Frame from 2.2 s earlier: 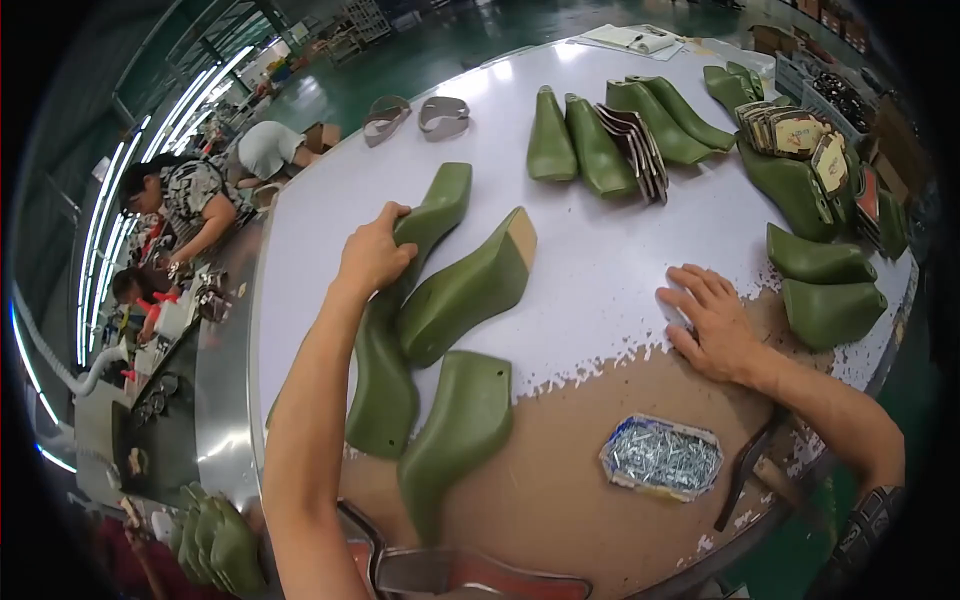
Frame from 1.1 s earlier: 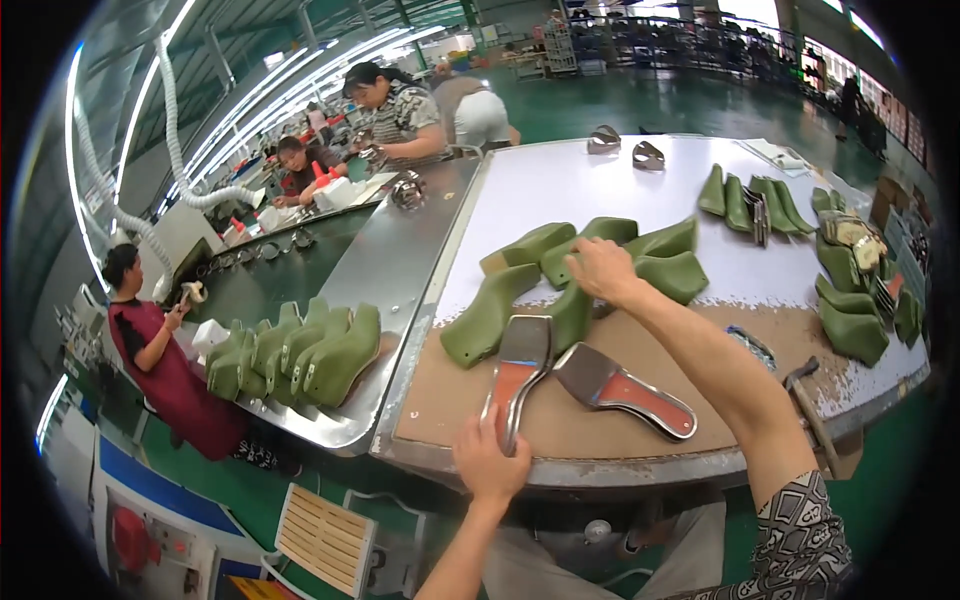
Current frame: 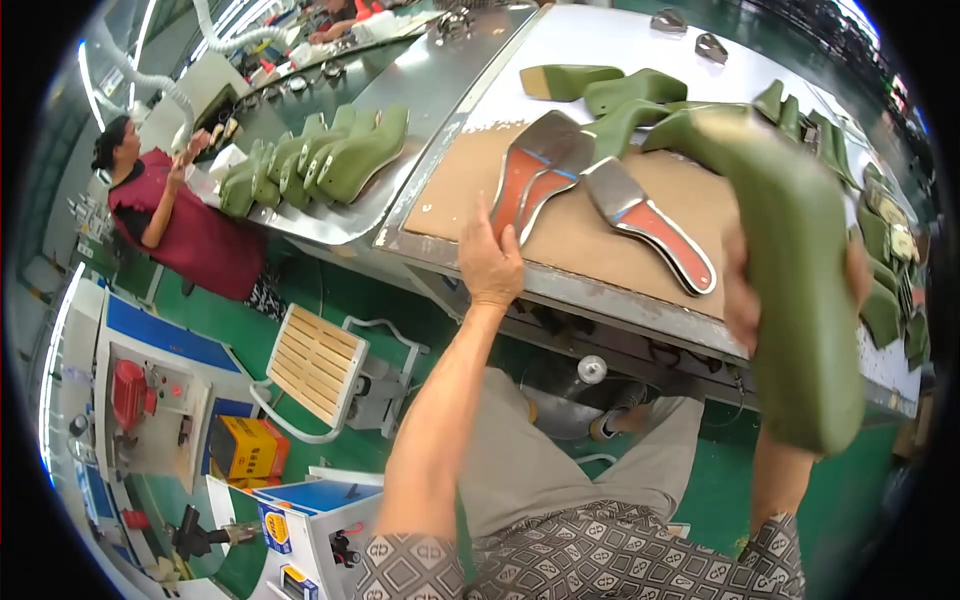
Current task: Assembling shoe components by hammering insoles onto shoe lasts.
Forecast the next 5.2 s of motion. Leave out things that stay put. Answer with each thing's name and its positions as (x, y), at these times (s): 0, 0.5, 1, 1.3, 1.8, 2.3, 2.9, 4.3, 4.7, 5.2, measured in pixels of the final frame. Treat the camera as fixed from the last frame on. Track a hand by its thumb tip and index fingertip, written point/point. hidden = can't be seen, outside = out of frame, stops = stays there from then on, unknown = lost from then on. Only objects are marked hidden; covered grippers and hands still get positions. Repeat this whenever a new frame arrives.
green shoe last: (792, 270) (753, 470) (502, 365) (474, 424) (558, 367) (521, 366) (545, 365) (553, 368) (549, 367) (566, 367)
orange and silver insole: (523, 177) (504, 175) (534, 324) (494, 353) (545, 335) (525, 337) (552, 338) (563, 338) (564, 348) (574, 334)
orange and silver insole: (650, 225) (650, 225) (650, 225) (650, 225) (650, 225) (650, 225) (658, 217) (643, 192) stops
orange and silver insole: (646, 232) (646, 232) (646, 232) (646, 232) (646, 232) (646, 232) (651, 225) hidden (639, 200) (639, 200)
left hand: (511, 231)/(482, 193) (530, 195)/(506, 153) (470, 395)/(528, 345) (409, 396)/(484, 332) (456, 315)/(450, 292) (420, 308)/(420, 286) (663, 247)/(687, 219) (770, 192)/(759, 191) (575, 291)/(581, 286) (552, 308)/(562, 294)
right hand: (861, 244)/(750, 219) (783, 478)/(755, 446) (511, 470)/(516, 396) (538, 504)/(535, 419) (612, 379)/(616, 341) (578, 391)/(574, 343) (580, 375)/(572, 343) (569, 379)/(582, 349) (585, 369)/(586, 347) (586, 370)/(578, 344)

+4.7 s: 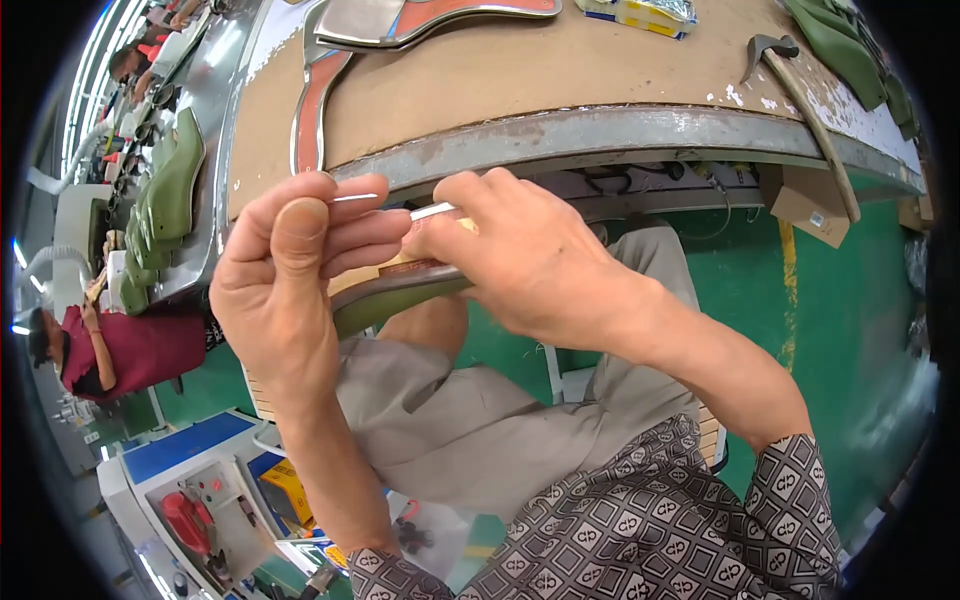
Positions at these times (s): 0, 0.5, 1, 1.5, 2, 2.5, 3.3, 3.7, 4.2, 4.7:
wooden-handled hammer: (799, 105) (799, 105) (799, 105) (804, 82) (741, 80) (648, 113) (549, 132) (539, 143) (567, 97) (558, 185)
green shoe last: (393, 300) (413, 284) (406, 285) (398, 278) (392, 278) (403, 270) (406, 281) stops
orange and silver insole: (413, 258) (416, 232) (385, 268) (383, 259) (378, 259) (392, 250) (395, 257) stops
left hand: (292, 200)/(331, 177) (346, 224)/(347, 197) (440, 244)/(435, 237) (448, 233)/(449, 226) (451, 239)/(451, 228) (444, 279)/(414, 202) (466, 276)/(423, 214) (466, 278)/(421, 219) (463, 273)/(417, 214) (467, 287)/(387, 169)
right hand: (464, 267)/(440, 241) (468, 267)/(423, 243) (645, 213)/(636, 148) (824, 144)/(822, 99) (813, 327)/(858, 218) (755, 302)/(748, 193) (711, 274)/(657, 176) (689, 264)/(634, 168) (702, 280)/(657, 188) (660, 299)/(632, 209)

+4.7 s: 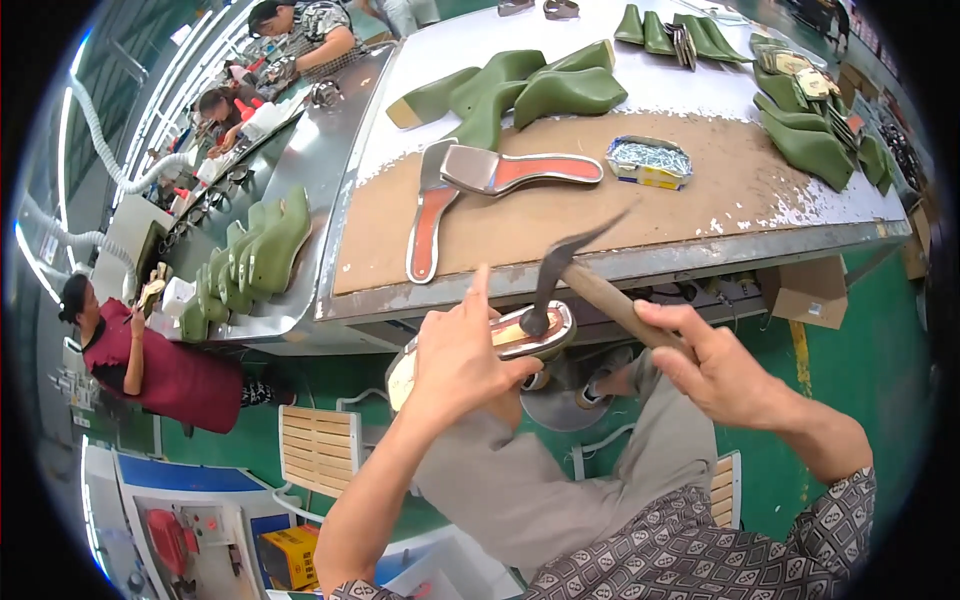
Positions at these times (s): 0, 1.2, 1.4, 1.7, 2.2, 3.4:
wooden-handled hammer: (600, 295) (789, 194) (796, 220) stops
green shoe last: (487, 360) (315, 235) (316, 241) (304, 239) (317, 234) (317, 234)
green shoe last: (569, 94) (569, 94) (569, 94) (569, 94) (569, 94) (578, 25)
orange and silver insole: (521, 168) (521, 168) (521, 168) (514, 166) (517, 122) (383, 239)
left hand: (532, 367)/(486, 280) (326, 269)/(305, 274) (326, 266)/(300, 269) (302, 262)/(265, 251) (475, 213)/(461, 207) (407, 237)/(421, 233)
right hand: (661, 359)/(642, 307) (802, 231)/(797, 203) (643, 213)/(633, 178) (566, 187)/(557, 163) (544, 172)/(545, 153) outside

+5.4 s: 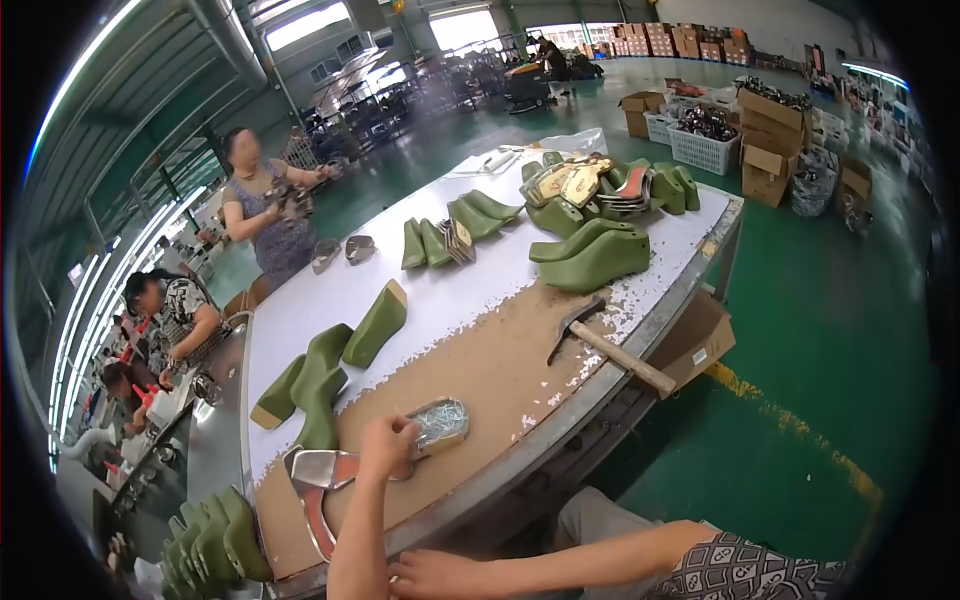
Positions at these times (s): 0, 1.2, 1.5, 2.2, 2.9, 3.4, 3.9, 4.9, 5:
wooden-handled hammer: (607, 348) (599, 330) (581, 369) (407, 538) (382, 457) (441, 504) (440, 547) (438, 551) (457, 546)
left hand: (418, 430)/(413, 431) (407, 571)/(409, 567) (409, 577)/(407, 571) (419, 586)/(399, 569) outside/(398, 575) (428, 599)/(401, 572) outside/(402, 575) outside/(360, 552) outside/(361, 552)
right hand: outside/(404, 589) (630, 334)/(604, 319) (614, 397)/(600, 361) (494, 556)/(452, 530) (478, 526)/(432, 473) (503, 555)/(454, 531) (511, 563)/(468, 544) (499, 575)/(458, 552) (502, 579)/(464, 558)

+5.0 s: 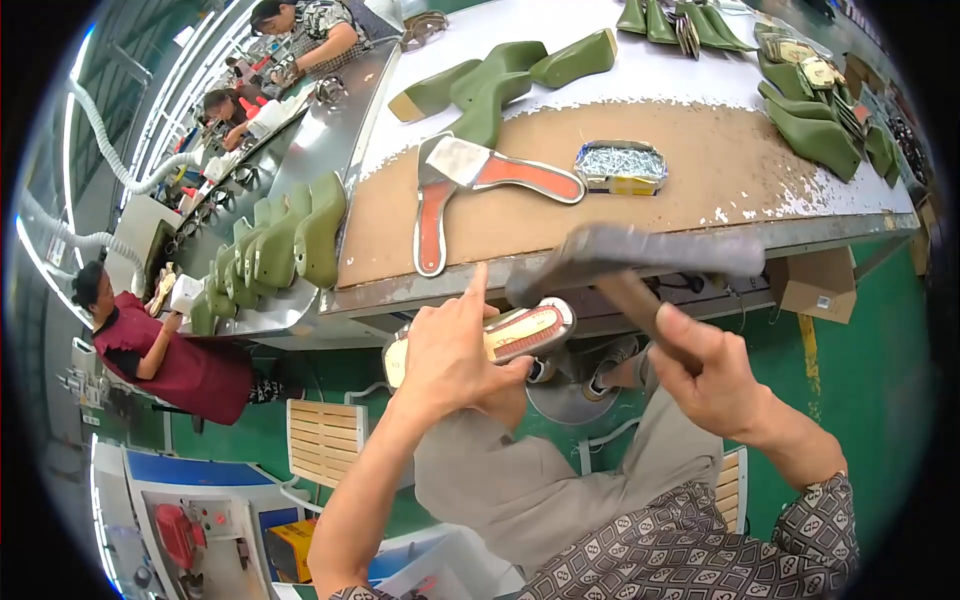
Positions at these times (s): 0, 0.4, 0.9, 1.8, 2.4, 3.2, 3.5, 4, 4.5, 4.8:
wooden-handled hammer: (630, 295) (735, 202) (762, 180) (772, 182) stops
green shoe last: (483, 357) (473, 362) (340, 243) (341, 228) stops
green shoe last: (497, 67) (497, 67) (497, 67) (497, 67) (497, 67) (466, 62) (421, 69) (468, 300) (473, 359) (477, 356)
green shoe last: (483, 112) (483, 112) (483, 112) (483, 112) (492, 109) (505, 126) stops
orange and silver insole: (432, 204) (432, 204) (432, 204) (371, 199) (731, 126) (706, 135) (713, 137) (440, 221) (466, 322) (412, 341)
left hand: (521, 365)/(479, 270) (525, 368)/(526, 286) (353, 271)/(326, 276) (404, 234)/(359, 234) (514, 112)/(485, 89) (485, 95)/(438, 48) (388, 78)/(421, 69) (357, 302)/(422, 195) (382, 319)/(357, 290) (605, 173)/(599, 165)
right hand: (642, 365)/(634, 314) (756, 249)/(749, 210) (779, 220)/(772, 204) (539, 210)/(535, 182) (718, 165)/(719, 151) (703, 190)/(711, 162) (705, 190)/(711, 161) (552, 375)/(528, 235) (538, 357)/(482, 315) (515, 366)/(482, 330)

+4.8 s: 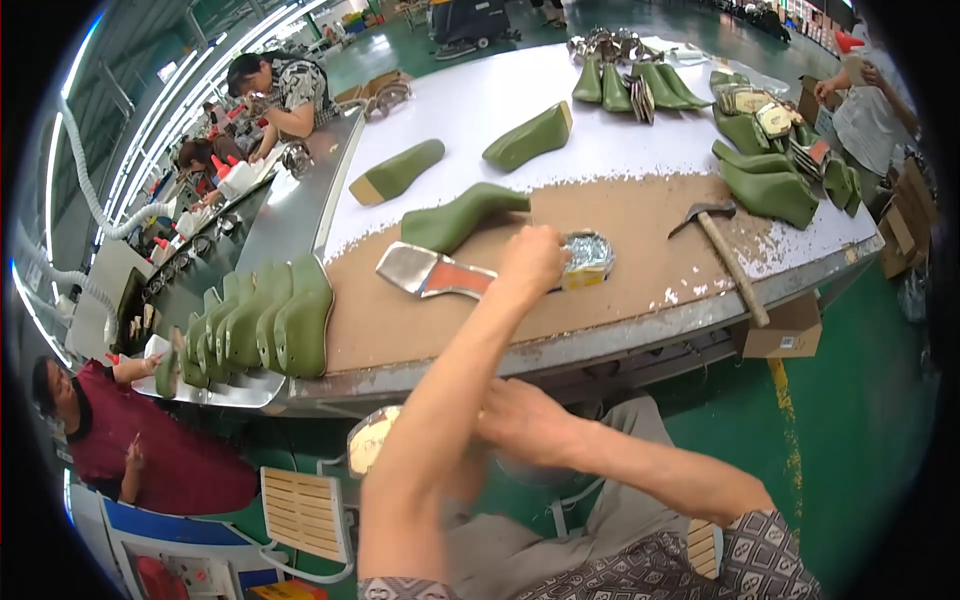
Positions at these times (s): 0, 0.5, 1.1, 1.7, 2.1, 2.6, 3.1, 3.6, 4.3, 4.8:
wooden-handled hammer: (726, 255) (726, 255) (726, 255) (726, 255) (729, 234) (557, 384) (617, 342) (668, 284) (605, 283) (554, 393)
green shoe last: (442, 442) (467, 440) (456, 444) (451, 439) (453, 435) (452, 437) (459, 433) (456, 437) stops
orange and silver insole: (382, 433) (380, 428) (448, 413) (441, 426) (445, 422) (447, 423) (453, 420) (447, 424) stops
left hand: (565, 257)/(560, 247) (562, 236)/(560, 231) (545, 246)/(546, 238) (497, 402)/(493, 398) (490, 399)/(487, 393) (498, 407)/(495, 399) (478, 437)/(460, 397) (485, 443)/(460, 404) stops
right hand: (480, 447)/(447, 418) (485, 434)/(449, 420) (490, 438)/(442, 417) (694, 283)/(704, 256) (747, 272)/(743, 242) (628, 431)/(601, 381) (657, 420)/(650, 366) (649, 421)/(645, 364) (653, 387)/(662, 326) (595, 456)/(584, 405)

